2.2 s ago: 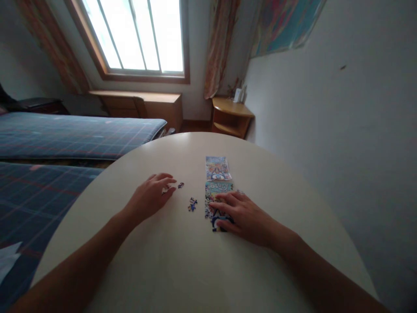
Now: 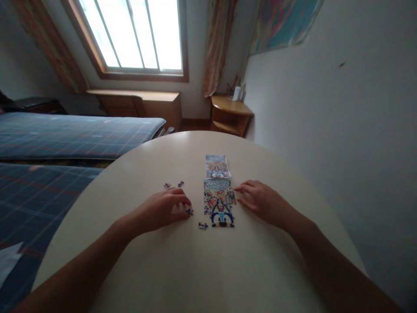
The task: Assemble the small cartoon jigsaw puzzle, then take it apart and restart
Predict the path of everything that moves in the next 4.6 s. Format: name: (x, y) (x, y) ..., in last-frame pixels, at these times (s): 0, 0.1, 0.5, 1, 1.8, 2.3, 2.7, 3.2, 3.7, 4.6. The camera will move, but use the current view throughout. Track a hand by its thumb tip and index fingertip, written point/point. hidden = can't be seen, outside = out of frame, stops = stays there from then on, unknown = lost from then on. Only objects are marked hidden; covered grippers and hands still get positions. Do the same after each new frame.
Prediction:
blue patterned puzzle piece: (190, 212) (191, 212) (191, 215) (199, 216) (208, 218) (205, 217) (205, 217) (205, 217) (208, 215) (207, 214)
left hand: (187, 215)/(190, 208) (188, 215)/(191, 211) (188, 215)/(189, 213) (198, 214)/(202, 217) (206, 218)/(209, 220) (202, 222)/(204, 218) (202, 219)/(204, 220) stops
right hand: (238, 198)/(234, 194) (240, 196)/(237, 195) (238, 193)/(235, 191) (209, 224)/(207, 219) (213, 237)/(209, 231) (213, 242)/(208, 232) (211, 228)/(209, 225) (209, 222)/(208, 220) (215, 217)/(212, 217) (211, 220)/(211, 216)

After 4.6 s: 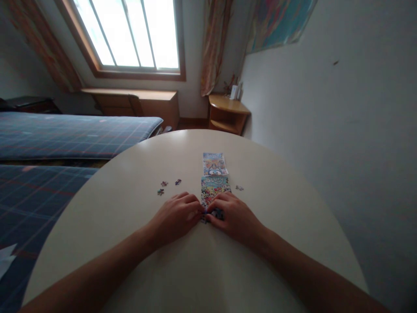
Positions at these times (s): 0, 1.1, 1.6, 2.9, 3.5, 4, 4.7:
partly assembled cartoon jigsaw puzzle: (216, 195) (216, 195) (216, 195) (213, 198) (206, 202) stops
dark blue and white puzzle piece: (204, 220) (204, 218) (206, 219) hidden (193, 224) stops
blue patterned puzzle piece: (205, 210) (204, 211) (194, 217) stops
dark blue corner puzzle piece: (178, 182) (178, 182) (178, 182) (178, 182) (184, 187) (190, 192) (229, 203)
left hand: (202, 214)/(203, 215) (200, 218)/(200, 217) (203, 221)/(202, 220) (200, 229)/(203, 226) (179, 184)/(181, 184) (189, 194)/(190, 191) (203, 229)/(216, 217)
right hand: (208, 216)/(208, 213) (214, 216)/(205, 213) (215, 217)/(206, 213) (218, 223)/(206, 228) (217, 225)/(205, 224) (214, 212)/(210, 208) (230, 203)/(228, 203)

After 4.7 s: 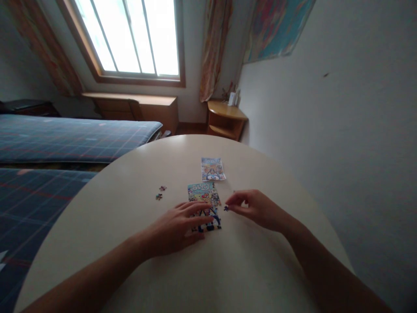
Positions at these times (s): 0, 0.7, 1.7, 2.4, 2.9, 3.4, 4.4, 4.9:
dark blue corner puzzle piece: (226, 208) (232, 224) stops
pinkish puzzle piece: (162, 189) (163, 188) (202, 209) (219, 207) (219, 210) (226, 217) hidden hidden
greenish multicolored puzzle piece: (159, 197) (159, 197) (159, 197) (159, 197) (159, 197) (158, 199) (213, 206) (218, 205)
left hand: (201, 234)/(214, 222) (163, 189)/(164, 186) (199, 213)/(198, 205) (208, 233)/(215, 228) (192, 208)/(194, 208) (157, 200)/(155, 200) (205, 221)/(207, 216) (206, 228)/(213, 222)
right hand: (228, 207)/(225, 207) (241, 197)/(239, 196) (212, 217)/(209, 208) (221, 206)/(217, 207) (222, 211)/(217, 211) (232, 216)/(227, 219) (216, 209)/(210, 207) (221, 207)/(214, 205)

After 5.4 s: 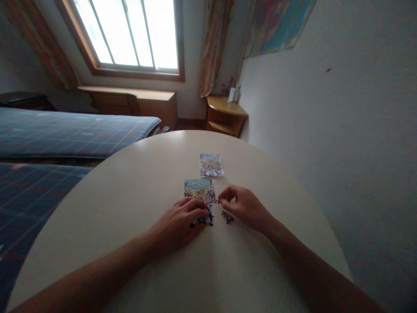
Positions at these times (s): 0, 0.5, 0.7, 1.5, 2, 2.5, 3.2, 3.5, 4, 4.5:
pinkish puzzle piece: (224, 214) (224, 214) hidden hidden hidden (224, 214) (221, 215) (214, 205) (214, 208) (220, 213)
right hand: (221, 201)/(219, 200) (218, 202)/(214, 201) (216, 203)/(213, 203) (216, 207)/(213, 205) (217, 208)/(212, 206) (226, 220)/(225, 214) (224, 219)/(217, 211) (216, 210)/(211, 203) (219, 211)/(213, 207) (223, 209)/(214, 204)

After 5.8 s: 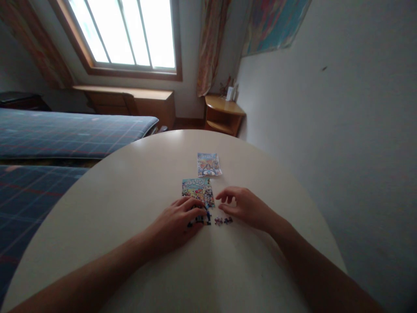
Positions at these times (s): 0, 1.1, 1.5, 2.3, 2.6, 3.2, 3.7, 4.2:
dark blue corner puzzle piece: (228, 220) (228, 220) (228, 220) (228, 222) (227, 221) (215, 220) stops
left hand: (201, 223)/(207, 217) (201, 223)/(208, 217) (201, 223)/(208, 217) (201, 224)/(208, 217) (201, 224)/(207, 217) (201, 223)/(208, 217) (201, 223)/(208, 217) (201, 232)/(212, 224)
right hand: (221, 206)/(217, 203) (217, 205)/(215, 204) (215, 205)/(213, 203) (233, 226)/(230, 224) (234, 226)/(228, 223) (220, 223)/(216, 219) (220, 225)/(213, 221) (215, 225)/(213, 221)

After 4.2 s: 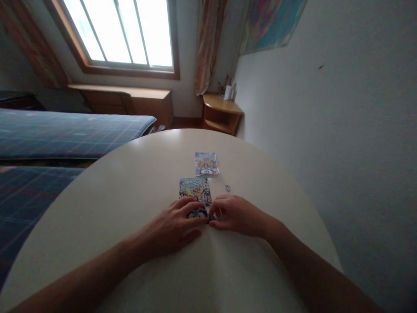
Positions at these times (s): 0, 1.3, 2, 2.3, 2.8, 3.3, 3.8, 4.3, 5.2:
pinkish puzzle piece: (223, 221) (223, 221) (223, 221) (223, 221) (223, 221) (223, 221) (223, 221) (224, 222) (215, 211)
pale puzzle piece: (227, 189) (228, 190) (210, 200) (209, 204) (209, 206) (209, 206) (211, 209) (211, 209) hidden
left hand: (198, 230)/(210, 222) (201, 237)/(210, 221) (200, 237)/(210, 221) (200, 237)/(210, 221) (200, 238)/(210, 221) (200, 237)/(209, 221) (202, 241)/(211, 222) (202, 243)/(211, 222) (202, 245)/(213, 221)
right hand: (213, 223)/(211, 220) (229, 195)/(228, 191) (214, 201)/(206, 199) (211, 207)/(208, 205) (208, 208)/(207, 208) (211, 206)/(208, 207) (222, 218)/(222, 212) (224, 229)/(224, 222) (214, 209)/(213, 208)

